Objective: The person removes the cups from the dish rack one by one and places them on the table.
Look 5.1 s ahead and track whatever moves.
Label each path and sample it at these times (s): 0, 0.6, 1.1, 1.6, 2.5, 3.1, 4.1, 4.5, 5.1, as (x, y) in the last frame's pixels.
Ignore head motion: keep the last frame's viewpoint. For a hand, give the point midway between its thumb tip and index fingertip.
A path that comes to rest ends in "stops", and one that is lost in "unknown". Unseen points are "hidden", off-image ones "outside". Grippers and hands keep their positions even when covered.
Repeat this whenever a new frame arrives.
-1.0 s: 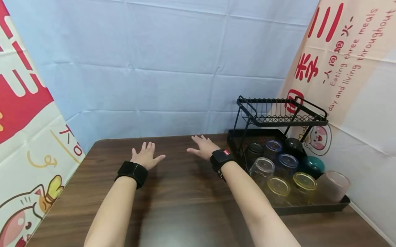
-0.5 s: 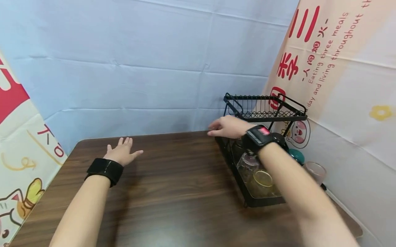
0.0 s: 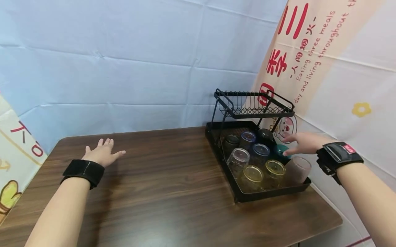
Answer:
frosted pink cup: (298, 171) (296, 170) (296, 171) (295, 143) (156, 122) (147, 124) (101, 163) stops
right hand: (287, 149) (296, 165) (298, 164) (300, 135) (173, 125) (178, 127) (268, 168) (271, 174) (273, 170)

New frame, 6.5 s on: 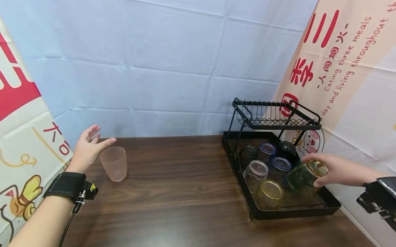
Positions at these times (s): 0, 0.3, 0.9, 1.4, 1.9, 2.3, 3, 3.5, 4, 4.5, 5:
yellow glass: (306, 176) (286, 143) (190, 124) (184, 129) (160, 143) (156, 156) (153, 163) stops
yellow glass: (269, 195) (269, 195) (269, 195) (269, 195) (269, 195) (269, 195) (269, 191) (269, 193) (268, 196) (280, 184) (235, 140)
left hand: (109, 131) (133, 123) (182, 123) (175, 123) (162, 136) (160, 150) (157, 157) (156, 158) (157, 154) (154, 141) (160, 130)
right hand: (310, 173) (293, 140) (201, 126) (192, 133) (224, 142) (265, 163) (272, 186) (271, 192) (271, 195) (284, 179) (246, 135)

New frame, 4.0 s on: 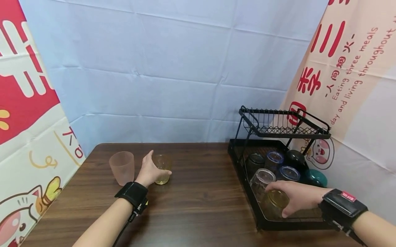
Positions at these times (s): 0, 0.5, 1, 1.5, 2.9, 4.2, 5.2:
yellow glass: (275, 204) (286, 193) (239, 148) (194, 140) (200, 170) stops
clear glass: (262, 182) (262, 182) (262, 182) (262, 182) (262, 182) (261, 186) (211, 133)
left hand: (166, 160) (164, 147) (169, 137) (186, 136) (207, 164) (204, 163) (202, 134)
right hand: (279, 203) (292, 187) (251, 143) (205, 141) (265, 173) (266, 183) (221, 134)

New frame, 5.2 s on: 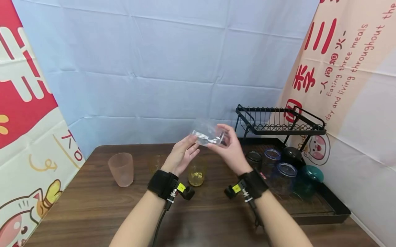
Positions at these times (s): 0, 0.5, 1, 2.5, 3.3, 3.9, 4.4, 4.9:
clear glass: (207, 134) (197, 137) (130, 165) (108, 204) (110, 207) stops
blue glass: (284, 178) (284, 178) (284, 178) (281, 176) (282, 176) (284, 163) (213, 144) (202, 150)
left hand: (200, 135) (191, 133) (132, 162) (112, 202) (109, 195) (144, 157) (200, 147) (195, 145)
right hand: (218, 135) (209, 142) (271, 156) (287, 171) (289, 172) (292, 156) (229, 145) (221, 155)

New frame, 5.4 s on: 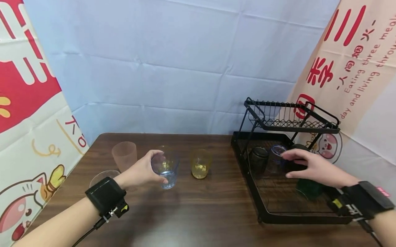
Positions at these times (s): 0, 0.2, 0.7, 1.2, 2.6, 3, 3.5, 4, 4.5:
blue glass: (165, 171) (162, 179) (159, 185) (159, 184) hidden (158, 182) stops
teal cup: (310, 187) (310, 187) (313, 179) (311, 179) (254, 149) (213, 140) (209, 155) (206, 189) (204, 194)
left hand: (170, 166) (165, 175) (163, 183) (162, 184) (210, 146) (207, 136) (211, 150) (208, 184) (207, 192)
right hand: (286, 164) (306, 168) (319, 172) (319, 173) (268, 147) (229, 143) (245, 158) (283, 157) (294, 158)

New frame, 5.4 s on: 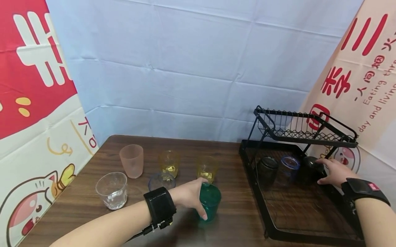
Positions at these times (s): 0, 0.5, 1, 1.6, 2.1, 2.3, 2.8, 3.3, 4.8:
black cup: (311, 170) (309, 167) (313, 166) (286, 169) (241, 169) (218, 169) (107, 227) (95, 230) (97, 224)
blue glass: (288, 169) (288, 169) (288, 169) (288, 169) (288, 169) (288, 169) (288, 169) (286, 167) (298, 172)
left hand: (212, 197) (207, 182) (198, 175) (219, 163) (234, 160) (219, 162) (124, 231) (113, 234) (122, 210)
right hand: (322, 172) (316, 167) (321, 165) (304, 170) (259, 174) (268, 172) (296, 165) (295, 163) (308, 170)

